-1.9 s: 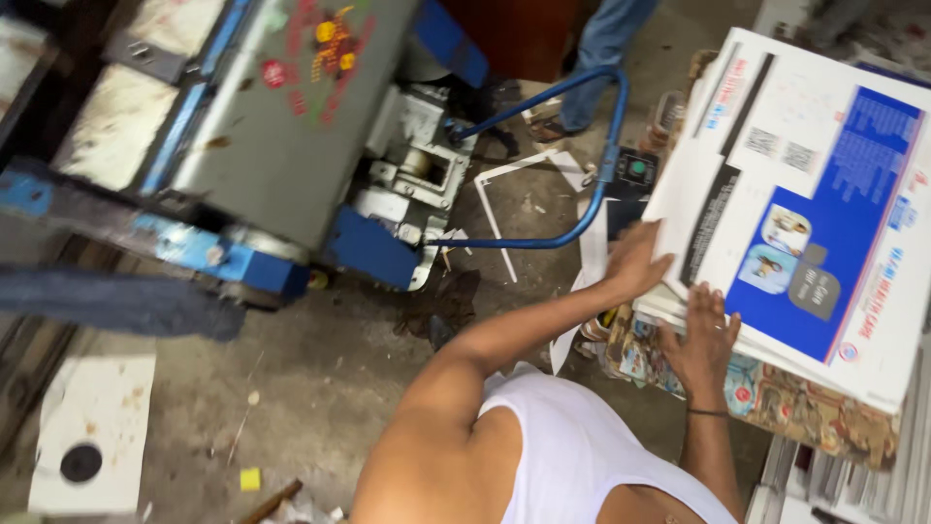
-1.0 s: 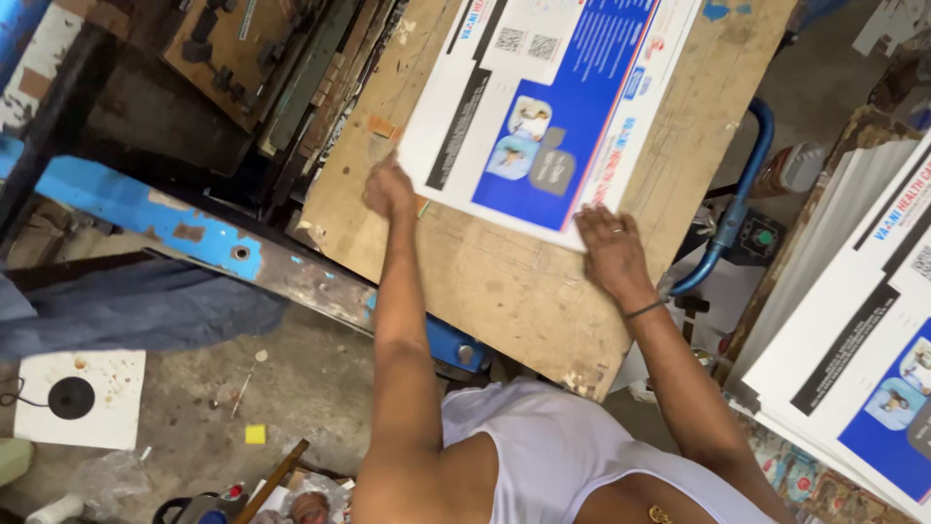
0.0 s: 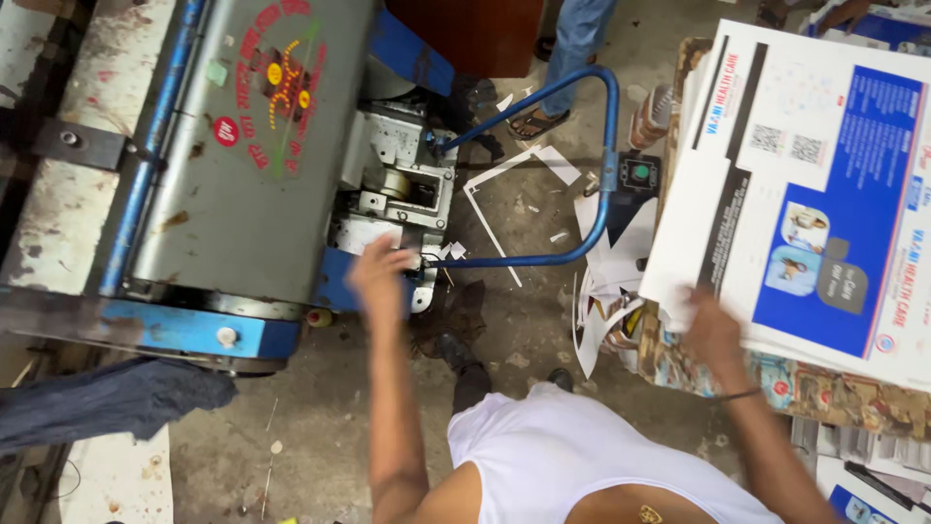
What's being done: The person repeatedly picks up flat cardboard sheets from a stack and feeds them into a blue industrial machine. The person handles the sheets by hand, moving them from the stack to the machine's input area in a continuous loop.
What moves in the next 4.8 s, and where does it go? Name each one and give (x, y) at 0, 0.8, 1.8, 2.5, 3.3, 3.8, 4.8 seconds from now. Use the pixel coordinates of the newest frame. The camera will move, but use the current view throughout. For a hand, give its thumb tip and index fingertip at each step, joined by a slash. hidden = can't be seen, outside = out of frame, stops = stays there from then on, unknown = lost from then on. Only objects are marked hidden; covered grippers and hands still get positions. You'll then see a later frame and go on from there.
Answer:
printed cardboard sheet: (800, 204) (793, 215) (340, 105) hidden hidden hidden hidden
printed cardboard sheet: hidden (810, 234) (810, 234) (810, 234) (774, 156) (475, 62) hidden
left hand: (381, 249)/(387, 233) (715, 269)/(735, 205) (240, 190)/(237, 185) (431, 257)/(430, 237) (692, 229)/(703, 164) (348, 150)/(345, 134) (293, 248)/(276, 231)
right hand: (692, 315)/(688, 290) (743, 333)/(778, 306) (469, 208)/(462, 195) (789, 353)/(779, 328) (737, 311)/(771, 284) (523, 182)/(503, 151) (593, 318)/(583, 305)

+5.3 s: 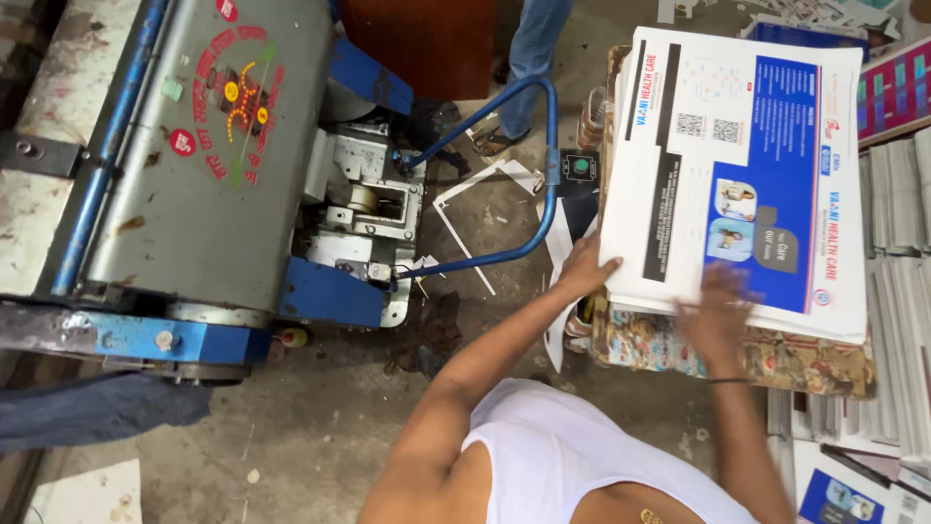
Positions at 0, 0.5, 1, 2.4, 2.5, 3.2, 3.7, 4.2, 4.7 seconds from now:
printed cardboard sheet: (739, 182) (685, 164) (388, 111) hidden hidden hidden hidden hidden hidden
printed cardboard sheet: hidden (727, 197) (727, 197) (727, 197) (743, 187) (586, 101) (374, 142) hidden hidden
left hand: (617, 258)/(589, 225) (523, 194)/(525, 142) (255, 188)/(253, 178) (614, 256)/(598, 220) (630, 256)/(611, 217) (381, 188)/(379, 168) (235, 206)/(231, 200) (12, 280)/outside (518, 239)/(518, 219)
right hand: (673, 298)/(725, 257) (633, 284)/(682, 245) (412, 193)/(385, 169) (748, 276)/(792, 248) (702, 288)/(741, 254) (575, 229)/(573, 190) (385, 196)/(373, 176) (481, 275)/(485, 273) (798, 246)/(820, 227)

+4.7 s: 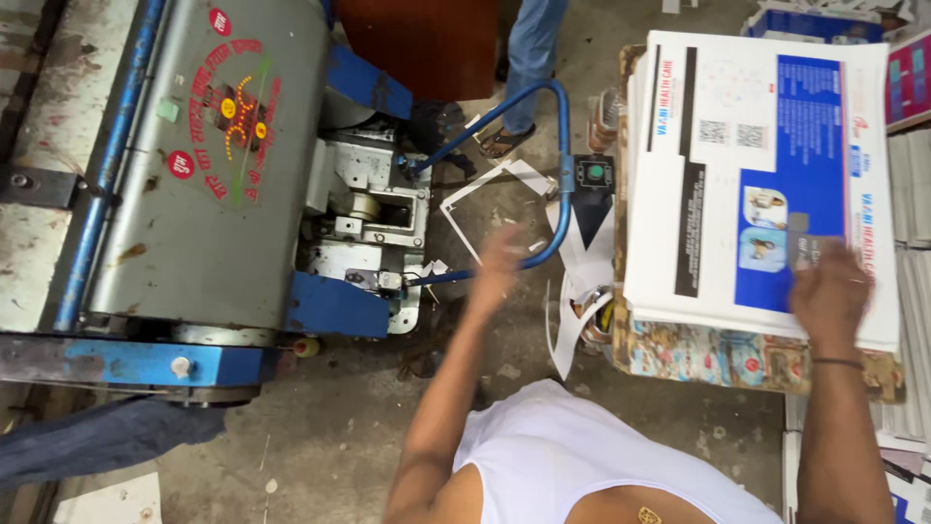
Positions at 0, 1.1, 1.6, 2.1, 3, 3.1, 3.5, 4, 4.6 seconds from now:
printed cardboard sheet: (764, 182) (422, 94) (245, 107) hidden hidden hidden hidden hidden hidden
printed cardboard sheet: hidden (676, 219) (676, 219) (676, 219) (758, 181) (724, 170) (477, 84) (328, 133) hidden
left hand: (514, 252)/(514, 231) (315, 175)/(310, 158) (208, 208)/(188, 207) (109, 349)/(88, 335) (684, 240)/(672, 190) (665, 216)/(659, 158) (347, 166)/(339, 148) (202, 198)/(197, 194) (128, 241)/(137, 221)
right hand: (801, 263)/(825, 244) (505, 199)/(479, 174) (407, 191)/(403, 185) (500, 332)/(492, 318) (698, 309)/(729, 276) (706, 299)/(744, 272) (546, 206)/(522, 171) (406, 178)/(399, 171) (533, 316)/(526, 306)

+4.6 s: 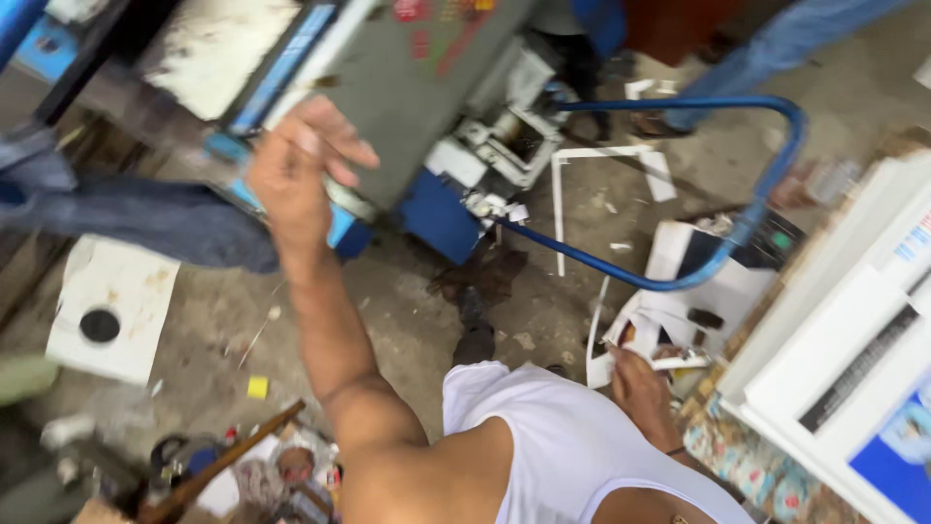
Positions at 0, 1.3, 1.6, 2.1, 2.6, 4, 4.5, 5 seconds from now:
printed cardboard sheet: (858, 371) (706, 104) (544, 53) (367, 5) hidden hidden hidden hidden
printed cardboard sheet: hidden (871, 352) (871, 352) (871, 352) (871, 352) (552, 56) (445, 30) hidden
left hand: (311, 133)/(324, 110) (509, 115)/(514, 91) (400, 98)/(398, 86) (327, 11)/(323, 4) (661, 286)/(672, 265) (401, 104)/(401, 92) (397, 42)/(403, 27) (542, 182)/(559, 166)
right hand: (621, 370)/(619, 355) (683, 262)/(691, 227) (555, 173)/(551, 139) (638, 267)/(642, 263) (880, 467)/(899, 452) (571, 196)/(561, 155) (658, 321)/(665, 324) (844, 432)/(854, 430)

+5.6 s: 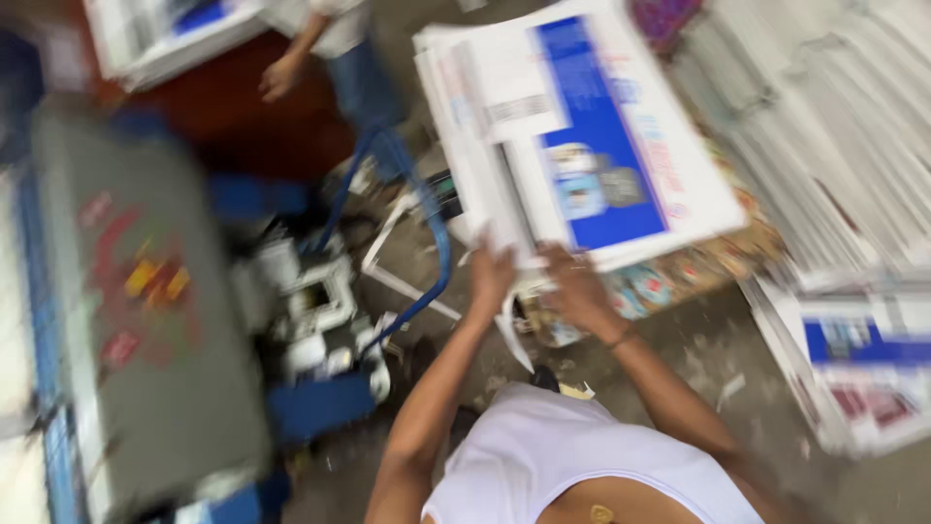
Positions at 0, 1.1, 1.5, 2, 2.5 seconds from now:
printed cardboard sheet: (582, 131) (221, 257) hidden hidden hidden
printed cardboard sheet: hidden (587, 144) (587, 144) (587, 144) (616, 114)
left hand: (515, 247)/(490, 218) (138, 391)/(134, 389) outside (396, 313)/(397, 288) (542, 223)/(518, 192)
right hand: (545, 298)/(542, 257) (264, 311)/(244, 305) (401, 326)/(396, 320) (646, 203)/(641, 179) (585, 276)/(588, 235)

